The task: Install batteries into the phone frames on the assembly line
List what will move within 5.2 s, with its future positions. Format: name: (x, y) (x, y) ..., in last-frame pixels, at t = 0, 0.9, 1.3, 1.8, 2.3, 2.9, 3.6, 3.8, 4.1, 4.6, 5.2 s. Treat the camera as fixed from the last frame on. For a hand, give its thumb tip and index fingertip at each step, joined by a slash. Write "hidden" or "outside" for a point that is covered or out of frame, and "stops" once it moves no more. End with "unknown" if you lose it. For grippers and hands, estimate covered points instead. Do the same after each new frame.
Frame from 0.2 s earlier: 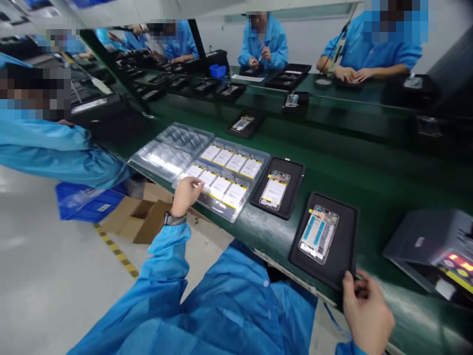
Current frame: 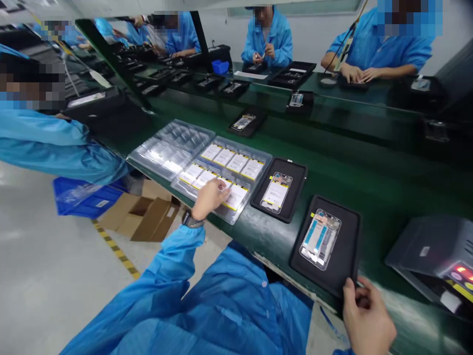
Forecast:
phone frame: (320, 239) (315, 236) (320, 237) (323, 236) (325, 239) (322, 267) (321, 271) (317, 271) (310, 273) (309, 275) (311, 282)
white battery with yellow edges: hidden (294, 219) (319, 239) (323, 239) (326, 242) (321, 272) (320, 277) (317, 278) (310, 280) (308, 281) (309, 289)
left hand: (226, 191)/(223, 188) (295, 217)/(287, 199) (314, 234)/(312, 221) (321, 239)/(315, 234) (335, 242)/(320, 228) (337, 262)/(327, 259) (328, 268)/(325, 266) (325, 266)/(317, 264) (318, 267)/(310, 266) (318, 267)/(309, 269) (320, 275)/(309, 276)
right hand: (349, 281)/(356, 279) (350, 280)/(350, 274) (354, 273)/(355, 262) (325, 254)/(338, 243) (339, 259)/(350, 250) (336, 268)/(335, 263) (331, 275)/(335, 267) (320, 279)/(337, 263) (313, 280)/(324, 269) (321, 276)/(321, 268) (321, 278)/(320, 279)

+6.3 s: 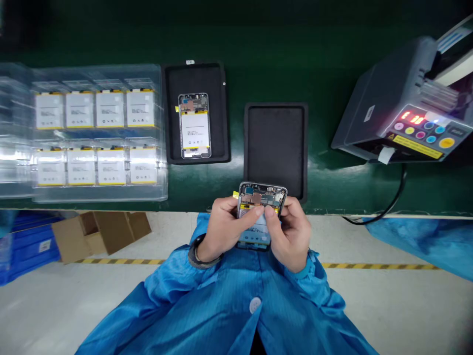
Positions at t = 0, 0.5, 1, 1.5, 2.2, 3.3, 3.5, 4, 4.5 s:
phone frame: (259, 215) (259, 215) (261, 215) (259, 215) (261, 218) (247, 186) (244, 188) (256, 167) (265, 162)
white battery with yellow edges: (257, 225) (257, 224) (259, 225) (258, 225) (259, 228) (247, 190) (244, 189) (256, 171) (265, 170)
small piece of white tape: (386, 155) (386, 155) (386, 155) (386, 155) (386, 155) (386, 154) (386, 155) (379, 169) (276, 189)
left hand: (264, 210)/(262, 208) (261, 210)/(260, 210) (262, 210)/(261, 211) (262, 208)/(259, 213) (265, 210)/(261, 215) (250, 168)/(252, 169) (245, 172)/(248, 169) (259, 155)/(257, 151) (262, 154)/(267, 147)
right hand: (267, 210)/(267, 206) (268, 214)/(267, 201) (267, 213)/(269, 202) (267, 209)/(267, 201) (267, 214)/(268, 208) (395, 155)/(383, 165) (397, 153)/(383, 166) (383, 169)/(383, 174) (277, 189)/(277, 195)

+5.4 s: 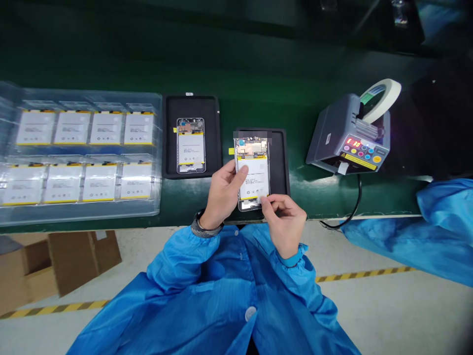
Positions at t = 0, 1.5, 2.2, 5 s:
black tray: (262, 172) (262, 172) (262, 129) (223, 48)
phone frame: (253, 174) (275, 175) (281, 128) (227, 49)
white battery with yellow edges: (253, 178) (275, 179) (282, 134) (228, 53)
small piece of white tape: (261, 198) (277, 195) (283, 147) (235, 62)
black tray: hidden hidden outside (260, 184)
phone frame: hidden hidden outside (260, 175)
left hand: (250, 167)/(253, 160) (272, 173)/(267, 167) (263, 164)/(261, 141) unknown
right hand: (263, 198)/(264, 203) (279, 184)/(270, 185) (311, 204)/(303, 200) (272, 221)/(273, 219)

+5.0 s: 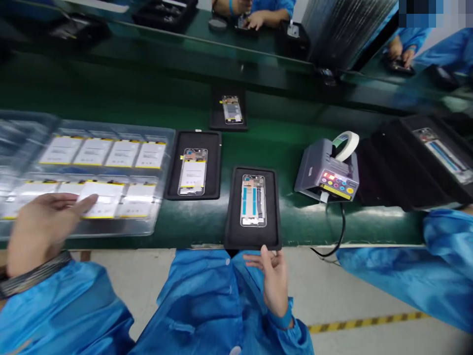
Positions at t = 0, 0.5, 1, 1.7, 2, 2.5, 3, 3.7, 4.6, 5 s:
white battery with yellow edges: hidden (225, 206) (250, 202) (249, 204) (248, 205) (249, 205) (250, 205) (252, 200) (253, 211) (253, 213)
right hand: (263, 245)/(265, 244) (266, 216)/(265, 219) (261, 213)/(261, 205) (260, 212)/(258, 206) (258, 194)/(261, 198) (255, 190)/(260, 193) (257, 196)/(263, 191) (273, 208)/(271, 202) (262, 198)/(267, 195) (262, 199)/(266, 197)

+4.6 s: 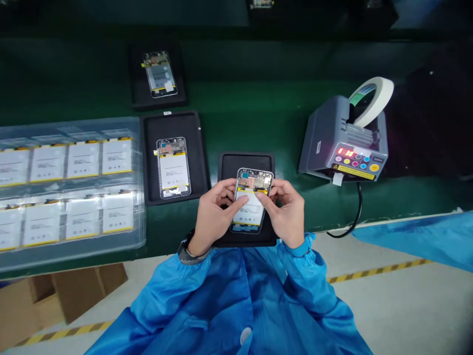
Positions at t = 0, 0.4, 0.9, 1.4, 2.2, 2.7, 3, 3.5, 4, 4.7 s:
phone frame: (251, 200) (252, 203) (252, 208) (251, 217) (249, 211) (249, 198) stops
white battery with yellow edges: (250, 208) (250, 211) (251, 216) (251, 224) (249, 218) (249, 201) stops
small piece of white tape: (338, 178) (338, 178) (338, 178) (338, 178) (338, 178) (338, 178) (337, 179) (260, 210) (255, 218) (255, 217)
left hand: (249, 197)/(240, 183) (249, 201)/(239, 189) (249, 207)/(238, 194) (256, 203)/(248, 200) (256, 197)/(249, 194) (247, 196)/(240, 170) (244, 236)/(242, 206) (247, 238)/(238, 209) (244, 234)/(244, 211) (243, 234)/(245, 211)
right hand: (259, 193)/(265, 187) (259, 195)/(264, 189) (260, 197)/(264, 194) (256, 203)/(261, 199) (255, 198)/(256, 191) (349, 181)/(342, 188) (341, 178)/(339, 186) (269, 210)/(268, 215) (257, 220)/(255, 226) (252, 219)/(256, 226)

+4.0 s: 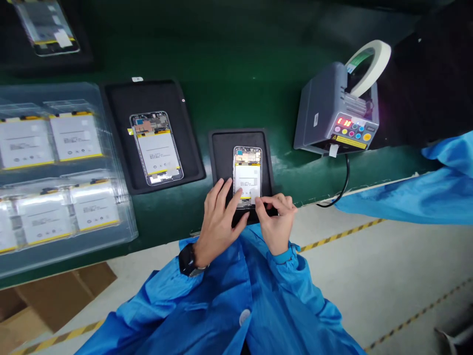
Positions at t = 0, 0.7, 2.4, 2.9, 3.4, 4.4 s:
black tray: (242, 176) (242, 176) (200, 4) (146, 0) stops
phone frame: (248, 177) (248, 177) outside outside stops
white battery with yellow edges: (248, 182) (248, 182) (199, 5) outside stops
left hand: (244, 213)/(244, 190) (244, 213)/(244, 190) (194, 41)/(182, 18) outside outside (26, 200)/outside

